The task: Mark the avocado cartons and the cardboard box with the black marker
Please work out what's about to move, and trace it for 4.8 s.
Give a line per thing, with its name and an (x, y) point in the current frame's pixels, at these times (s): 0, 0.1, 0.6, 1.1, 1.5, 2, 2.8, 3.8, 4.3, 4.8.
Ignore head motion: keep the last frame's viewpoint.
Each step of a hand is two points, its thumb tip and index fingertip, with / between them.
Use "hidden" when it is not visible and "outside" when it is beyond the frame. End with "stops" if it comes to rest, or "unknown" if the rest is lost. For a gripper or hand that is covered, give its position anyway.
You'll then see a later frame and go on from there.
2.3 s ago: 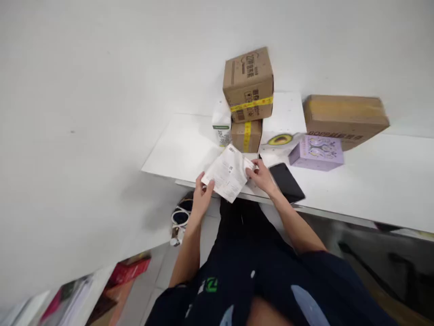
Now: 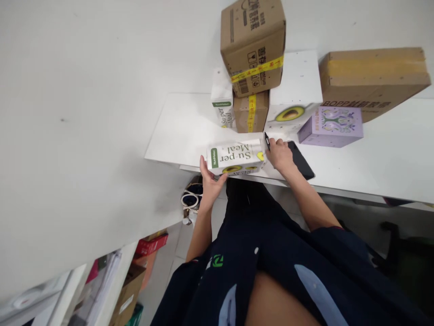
white avocado carton: (236, 158) (237, 157) (240, 155) (233, 158) (234, 158) (241, 152) (239, 151) (241, 146) stops
black marker: (268, 142) (266, 139) (287, 147) (257, 142) (257, 141) (295, 141) (271, 157) stops
black smartphone: (300, 161) (300, 161) (300, 161) (300, 161) (300, 161) (300, 161) (290, 156) (237, 182) (240, 181) (236, 179)
right hand: (268, 149)/(267, 142) (268, 148)/(264, 140) (271, 142)/(269, 135) (241, 144)/(241, 146) (240, 144)/(240, 147) (283, 135)/(280, 126) (282, 167)/(301, 155) (244, 195)/(250, 170) (255, 189)/(256, 172) (253, 189)/(251, 168)

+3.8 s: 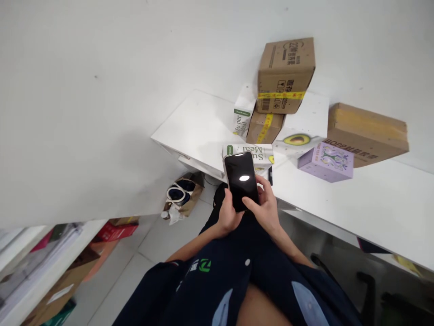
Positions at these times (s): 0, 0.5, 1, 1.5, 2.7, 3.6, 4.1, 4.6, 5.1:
white avocado carton: (252, 153) (252, 153) (252, 153) (252, 153) (252, 153) (252, 153) (234, 150) (191, 104) (186, 93)
black smartphone: (241, 181) (245, 181) (242, 178) (242, 178) (290, 187) (299, 188) stops
left hand: (230, 186)/(240, 182) (232, 180)/(249, 179) (227, 177)/(242, 174) (227, 178)/(243, 175) (275, 200)/(280, 188) (220, 156)/(218, 151) (224, 164)/(210, 142) (191, 118)/(173, 106) (246, 110)/(239, 100)
right hand: (242, 196)/(253, 176) (254, 193)/(259, 178) (254, 192)/(255, 174) (253, 190)/(255, 175) (273, 199)/(303, 183) (291, 189)/(306, 180) (246, 164)/(253, 145) (247, 172)/(248, 159) (245, 176)/(244, 165)

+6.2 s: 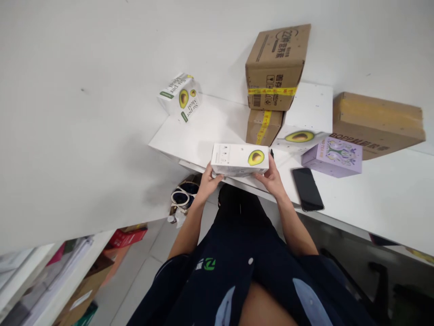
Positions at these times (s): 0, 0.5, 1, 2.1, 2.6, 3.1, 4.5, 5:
white avocado carton: (240, 159) (241, 161) (234, 168) (242, 159) (242, 160) (235, 163) (236, 157) (238, 161)
black marker: (272, 155) (272, 155) (272, 155) (279, 160) (288, 167) (253, 159) (271, 158) (267, 170)
left hand: (223, 175)/(220, 162) (219, 159)/(219, 149) (220, 181)/(216, 163) (234, 172)/(232, 165) (234, 172)/(237, 163) (233, 172)/(238, 163) (230, 167)/(234, 159) (229, 170)/(235, 160)
right hand: (253, 174)/(262, 150) (261, 172)/(263, 153) (258, 183)/(255, 170) (272, 160)/(266, 151) (284, 162)/(283, 158) (241, 151)/(241, 150) (278, 148)/(279, 139) (276, 166)/(271, 156)

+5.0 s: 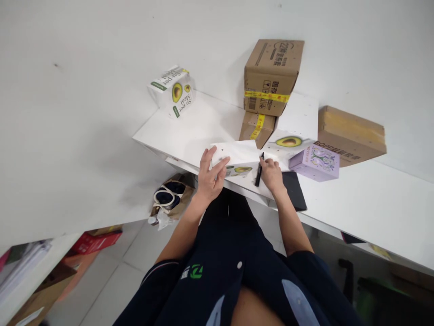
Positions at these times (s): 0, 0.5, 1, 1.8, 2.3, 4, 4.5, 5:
black smartphone: (295, 191) (292, 187) (268, 190) (238, 199) (234, 196) (273, 189) (280, 182) (279, 182)
left hand: (223, 169)/(229, 158) (220, 188)/(223, 183) (256, 214)/(265, 191) (218, 189)/(245, 190) (215, 188)/(241, 187) (264, 205)/(269, 188) (219, 180)/(212, 171) (223, 179)/(215, 155)
right hand: (266, 168)/(261, 158) (282, 188)/(302, 176) (250, 201)/(272, 174) (251, 195)/(252, 189) (249, 194)/(249, 187) (248, 210)/(267, 181) (272, 190)/(291, 177) (272, 187)/(287, 178)

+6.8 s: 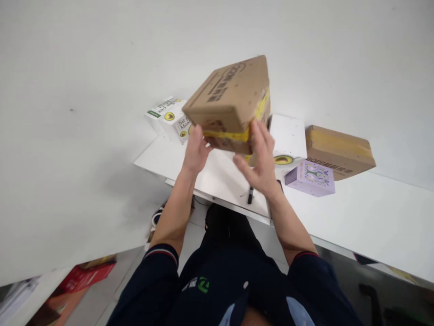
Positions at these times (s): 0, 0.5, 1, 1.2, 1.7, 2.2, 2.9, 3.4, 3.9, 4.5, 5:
black marker: (251, 194) (251, 194) (251, 194) (251, 194) (251, 194) (252, 185) (269, 184) (250, 186) (226, 185) (210, 196) (203, 206)
printed cardboard box with yellow tape: (231, 104) (219, 184) (213, 179) (215, 180) (222, 182) (225, 184) (230, 182) (230, 183) (233, 182) stops
right hand: (234, 159)/(253, 118) (204, 230)/(200, 208) (237, 180)/(236, 170) (240, 189)/(240, 177) (244, 202)/(245, 201) (255, 187)/(248, 184) (257, 169)/(248, 164) (243, 169)/(239, 166) (224, 174)/(227, 175) (221, 177)/(222, 178) (224, 173)/(226, 175)

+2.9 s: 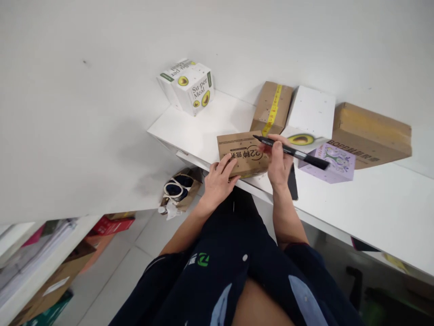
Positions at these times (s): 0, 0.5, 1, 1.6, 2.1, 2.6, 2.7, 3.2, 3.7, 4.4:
black marker: (292, 152) (268, 154) (235, 144) (222, 147) (227, 148) (268, 175) (264, 173) (267, 170) stops
black smartphone: (292, 182) (292, 182) (292, 182) (292, 182) (292, 182) (292, 182) (292, 182) (288, 179) (288, 178) (265, 175)
printed cardboard box with yellow tape: (242, 155) (243, 155) (248, 155) (247, 156) (247, 155) (237, 147) (238, 147) (237, 147) (238, 147) (243, 153)
left hand: (237, 175)/(236, 160) (243, 173)/(237, 155) (247, 176)/(244, 160) (248, 177)/(241, 162) (247, 177)/(242, 162) (231, 163)/(227, 149) (231, 163)/(227, 148) (231, 164)/(227, 148) (236, 177)/(234, 166) (230, 169)/(230, 157)
right hand: (276, 141)/(264, 137) (260, 140)/(254, 138) (239, 144)/(241, 147) (234, 148)/(235, 150) (239, 144)/(240, 147) (275, 167)/(269, 157) (272, 168)/(267, 159) (274, 171)/(282, 158) (282, 179)/(298, 169) (259, 180)/(278, 157)

